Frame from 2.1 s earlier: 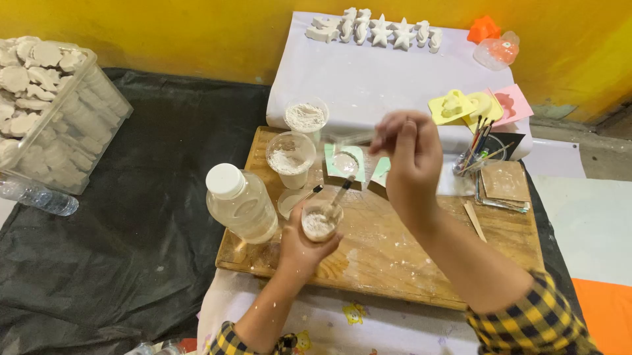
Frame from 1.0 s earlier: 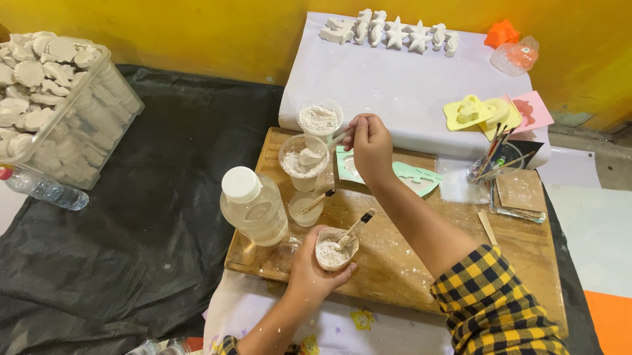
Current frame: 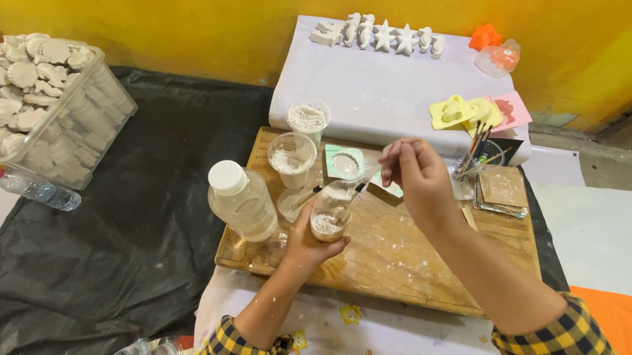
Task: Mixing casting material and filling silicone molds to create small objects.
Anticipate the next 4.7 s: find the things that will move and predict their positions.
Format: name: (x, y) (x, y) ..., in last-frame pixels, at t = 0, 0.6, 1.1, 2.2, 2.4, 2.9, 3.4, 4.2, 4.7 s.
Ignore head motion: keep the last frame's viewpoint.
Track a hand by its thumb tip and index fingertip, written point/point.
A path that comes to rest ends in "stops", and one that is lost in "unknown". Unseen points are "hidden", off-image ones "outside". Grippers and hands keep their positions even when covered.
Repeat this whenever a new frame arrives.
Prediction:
small plastic mixing cup: (329, 222) (329, 222) (338, 255) (364, 255) (367, 256) (370, 250) stops
clear plastic spoon: (354, 181) (361, 175) (307, 152) hidden hidden hidden hidden hidden hidden
black-tipped stirring stick: (350, 200) (350, 198) (361, 239) (377, 249) (382, 248) stops
white bottle cap: (226, 177) (226, 177) (226, 177) (226, 177) (226, 177) (226, 177) (226, 177) (311, 159) (438, 261)
left hand: (356, 244)/(332, 203) (356, 240)/(330, 204) (358, 271)/(339, 240) (354, 285)/(350, 244) (348, 284)/(348, 238) (365, 270)/(359, 237) (278, 237)/(205, 213) (276, 218)/(218, 192) (286, 214)/(219, 193)
right hand: (407, 146)/(397, 154) (405, 147)/(384, 163) (322, 135)/(328, 113) (379, 250)/(378, 252) (384, 247)/(382, 249) (389, 245)/(387, 246) (385, 222)/(394, 198) (290, 188)/(293, 153) (426, 270)/(446, 262)

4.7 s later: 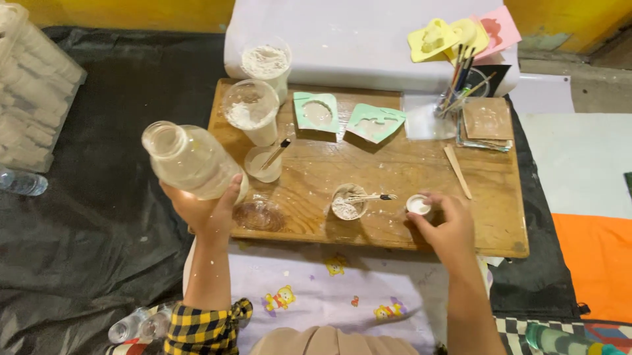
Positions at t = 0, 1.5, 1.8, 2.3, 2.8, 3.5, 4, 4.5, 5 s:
large clear water bottle: (196, 165) (278, 250) (301, 248) (311, 235) (315, 230) (316, 229) (318, 228) (324, 226) (254, 221)
left hand: (252, 174)/(170, 159) (301, 271)/(259, 225) (314, 277)/(287, 228) (320, 269)/(298, 220) (325, 265)/(294, 211) (327, 259)/(296, 207) (326, 259)/(299, 206) (338, 259)/(315, 209) (283, 246)/(227, 199)
right hand: (406, 216)/(427, 206) (280, 294)/(313, 234) (294, 292)/(320, 232) (303, 280)/(317, 232) (303, 273)/(314, 236) (305, 271)/(314, 231) (306, 269)/(316, 233) (317, 268)/(338, 216) (278, 260)/(294, 200)

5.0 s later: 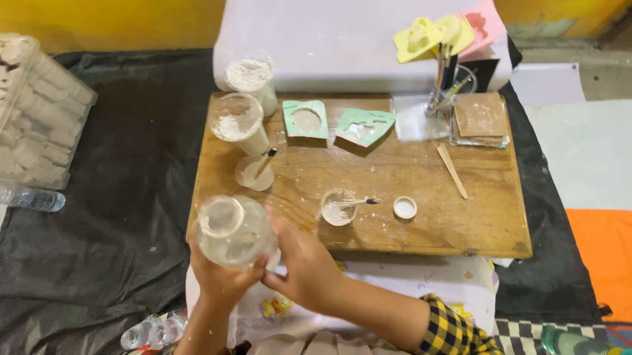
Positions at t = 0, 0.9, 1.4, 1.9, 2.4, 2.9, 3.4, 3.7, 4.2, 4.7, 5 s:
black-tipped stirring stick: (360, 201) (360, 201) (360, 201) (360, 201) (360, 201) (360, 201) (344, 199) (355, 206) (349, 198) (347, 196) (353, 204)
large clear water bottle: (235, 233) (199, 194) (203, 191) stops
white bottle cap: (405, 207) (405, 207) (409, 204) (167, 169) stops
left hand: (262, 257)/(207, 213) (231, 204)/(163, 181) (233, 202)/(167, 181) (240, 196)/(166, 175) (210, 184)/(157, 187) (343, 245)/(320, 197) (343, 229)/(336, 191) (343, 227)/(335, 189) (340, 225)/(337, 186) (341, 224)/(336, 186) (335, 224)/(336, 186)
right hand: (257, 271)/(268, 211) (302, 220)/(299, 194) (394, 215)/(403, 197) (147, 198)/(137, 166) (161, 211)/(159, 147) (366, 218)/(370, 193) (341, 197)/(336, 199) (346, 204)/(344, 206) (345, 195)/(343, 196) (338, 196)/(338, 197) (348, 204)/(347, 204)

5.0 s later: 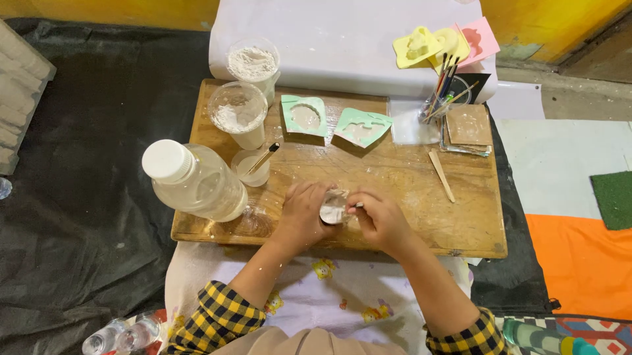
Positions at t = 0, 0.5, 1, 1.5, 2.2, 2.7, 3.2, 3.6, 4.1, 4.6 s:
black-tipped stirring stick: (353, 207) (351, 204) (345, 199) (341, 201) (345, 196) (341, 202) (342, 208) (349, 208) (351, 201) (346, 200)
left hand: (330, 226)/(334, 188) (337, 229)/(333, 189) (336, 226)/(332, 189) (337, 227)/(331, 187) (334, 223)/(330, 188) (318, 212)/(328, 185) (327, 216)/(330, 185) (336, 225)/(330, 184) stops
right hand: (349, 207)/(347, 207) (347, 202)/(345, 203) (339, 197)/(338, 197) (338, 197)/(332, 196) (336, 194)/(334, 192) (335, 198)/(329, 197) (332, 206)/(327, 206) (341, 205)/(337, 204) (345, 198)/(342, 197) (341, 195)/(337, 194)

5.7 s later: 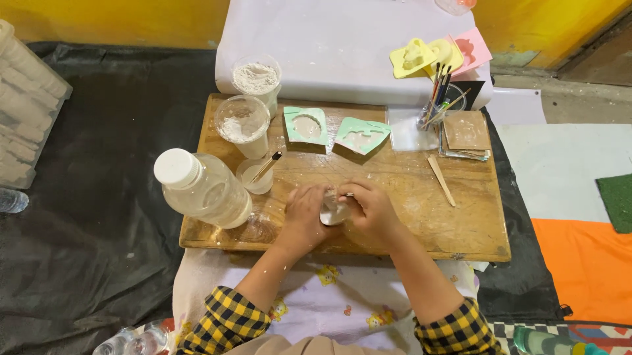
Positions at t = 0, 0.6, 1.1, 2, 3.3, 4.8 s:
black-tipped stirring stick: (344, 197) (345, 206) (340, 204) (348, 215) (335, 202) (339, 189)
left hand: (340, 227)/(331, 189) (341, 226)/(331, 190) (331, 220)/(330, 190) (339, 227)/(331, 189) (330, 215)/(322, 187) (338, 222)/(325, 186)
right hand: (338, 196)/(337, 193) (338, 202)/(336, 203) (333, 203)/(330, 202) (339, 214)/(336, 215) (326, 201)/(324, 203) (333, 189)/(330, 189)

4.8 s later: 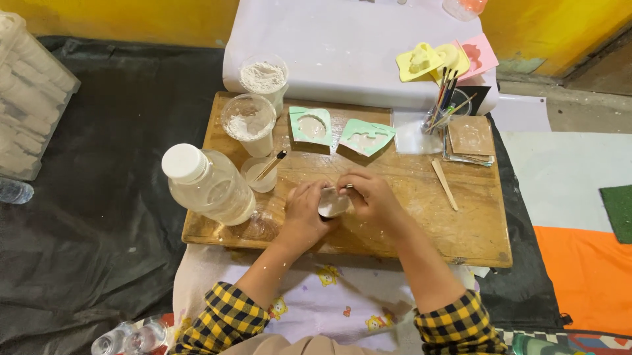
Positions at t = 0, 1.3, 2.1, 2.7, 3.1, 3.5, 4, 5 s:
black-tipped stirring stick: (344, 188) (353, 197) (349, 202) (350, 200) (346, 198) (340, 206) (344, 205) (344, 198)
left hand: (341, 222)/(329, 186) (340, 222)/(329, 186) (334, 222)/(330, 185) (339, 224)/(329, 188) (338, 224)/(329, 188) (327, 218)/(327, 189) (337, 224)/(330, 188) (335, 224)/(329, 189)
right hand: (337, 188)/(334, 189) (349, 196)/(345, 198) (345, 200)/(342, 203) (344, 198)/(341, 201) (340, 198)/(338, 201) (333, 204)/(330, 208) (339, 202)/(334, 203) (339, 197)/(338, 199)

